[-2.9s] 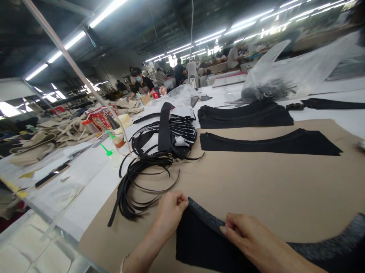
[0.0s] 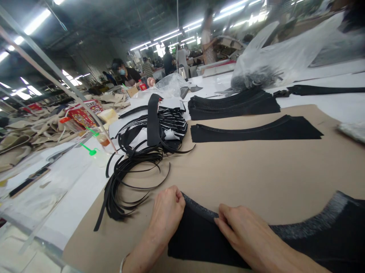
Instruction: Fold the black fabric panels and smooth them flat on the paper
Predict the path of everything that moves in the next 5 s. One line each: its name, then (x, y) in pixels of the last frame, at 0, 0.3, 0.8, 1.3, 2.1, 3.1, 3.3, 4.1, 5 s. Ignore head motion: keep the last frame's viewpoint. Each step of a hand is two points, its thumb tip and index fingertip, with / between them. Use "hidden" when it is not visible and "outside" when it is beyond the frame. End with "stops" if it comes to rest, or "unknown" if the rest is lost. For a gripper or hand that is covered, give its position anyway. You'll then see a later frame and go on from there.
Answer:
thin black strip: (213, 221) (213, 222) (213, 222) (229, 225) (247, 231) (272, 240) (274, 238) (271, 237) (277, 236)
left hand: (176, 199)/(181, 203) (177, 199)/(181, 203) (179, 197)/(183, 197) (201, 238)/(219, 224) (205, 239)/(228, 228) (251, 259)/(261, 241) (254, 258)/(263, 241) (252, 253)/(265, 241) (286, 255)/(300, 242)
right hand: (220, 216)/(223, 229) (220, 217)/(222, 228) (220, 217)/(224, 225) (235, 223)/(246, 233) (260, 231)/(268, 247) (291, 239)/(302, 252) (310, 242)/(318, 257) (302, 240)/(302, 235) (346, 239)/(351, 245)

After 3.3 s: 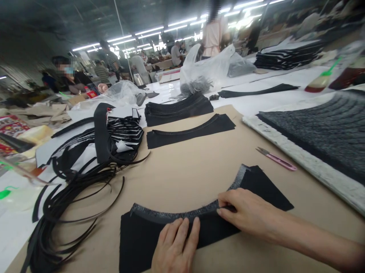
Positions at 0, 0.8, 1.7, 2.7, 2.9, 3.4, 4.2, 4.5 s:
left hand: (190, 240)/(198, 221) (191, 236)/(200, 221) (212, 225)/(220, 211) (212, 222)/(223, 209) (215, 220)/(223, 208) (224, 216)/(233, 200) (231, 213)/(235, 198) (232, 211)/(236, 198)
right hand: (224, 208)/(229, 217) (223, 208)/(223, 204) (241, 197)/(243, 200) (238, 194)/(239, 197) (238, 196)/(239, 195) (246, 184)/(248, 182) (245, 181)/(245, 179) (246, 177)/(247, 174)

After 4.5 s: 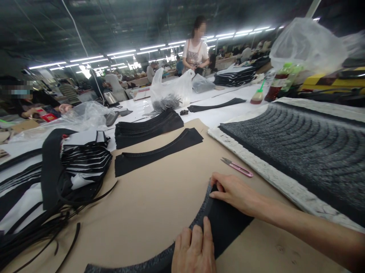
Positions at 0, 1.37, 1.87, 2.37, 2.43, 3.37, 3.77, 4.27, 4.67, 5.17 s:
thin black strip: (172, 253) (173, 253) (163, 266) (163, 266) (163, 266) (166, 257) (166, 258) (164, 260) stops
left hand: (203, 237)/(205, 219) (201, 235)/(205, 219) (207, 238)/(207, 220) outside outside outside outside outside outside outside
right hand: (212, 193)/(213, 188) (215, 185)/(214, 182) (216, 193)/(213, 193) unknown

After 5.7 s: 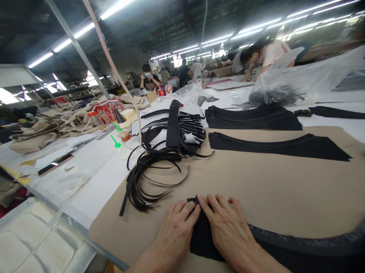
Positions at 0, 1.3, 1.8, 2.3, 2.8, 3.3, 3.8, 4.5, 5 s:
black curved fabric panel: (279, 255) (291, 258) (287, 258) (289, 255) (289, 255) (295, 257) (297, 257) (291, 256) (289, 257)
thin black strip: (277, 246) (294, 246) (290, 246) (288, 245) (286, 244) (290, 244) (294, 245) hidden hidden
left hand: (189, 222)/(204, 205) (206, 211)/(218, 213) (210, 212)/(223, 217) (212, 209)/(221, 218) (206, 225)/(221, 215) (202, 213)/(213, 207) (198, 213)/(211, 208) (229, 227)/(239, 226) (230, 225)/(244, 232)
right hand: (217, 219)/(200, 198) (226, 217)/(222, 217) (231, 224)/(224, 219) (232, 221)/(223, 221) (232, 227)/(220, 219) (236, 227)/(220, 219) (237, 225)/(226, 218) (257, 237)/(252, 227) (259, 236)/(255, 235)

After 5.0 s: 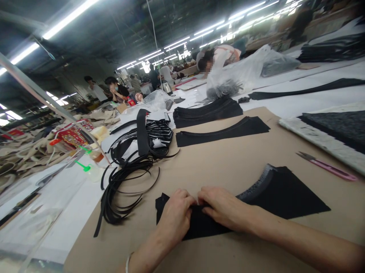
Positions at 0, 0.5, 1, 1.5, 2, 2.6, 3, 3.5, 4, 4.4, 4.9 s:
black curved fabric panel: (227, 216) (227, 215) (228, 220) (228, 222) (232, 230) (236, 230) (237, 233) (239, 236) (242, 236) stops
left hand: (187, 208)/(197, 210) (184, 226)/(197, 209) (198, 215)/(206, 206) (201, 232)/(211, 214) (202, 231)/(212, 224) (220, 226)/(230, 221) (224, 246)/(227, 225) (231, 223)/(246, 220) (229, 224)/(244, 221) (232, 224)/(249, 222) (239, 232)/(253, 224)
right hand: (207, 209)/(204, 209) (211, 211)/(204, 215) (219, 212)/(214, 210) (224, 214)/(221, 220) (231, 219)/(228, 212) (239, 216)/(241, 221) (245, 221)/(244, 220) (255, 223)/(250, 219) (256, 215)/(253, 218) (260, 223)/(253, 216) (263, 221)/(265, 224)

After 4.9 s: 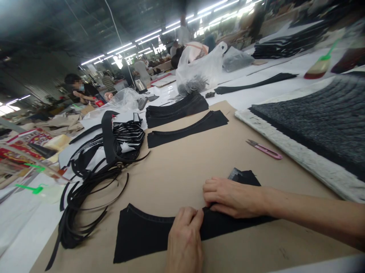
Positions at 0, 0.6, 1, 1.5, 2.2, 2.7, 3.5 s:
black curved fabric panel: (195, 227) (197, 228) (197, 229) (202, 231) (203, 231) (203, 232) (203, 225)
left hand: (194, 224)/(206, 213) (186, 225)/(189, 207) (184, 239)/(193, 222) (207, 219)/(217, 209) (209, 227)/(220, 210) (211, 221)/(219, 205) (217, 211)/(223, 201)
right hand: (213, 208)/(213, 211) (213, 212)/(211, 213) (215, 213)/(212, 212) (227, 217)/(219, 206) (231, 208)/(234, 213) (234, 208)/(238, 212) (238, 210)/(228, 198)

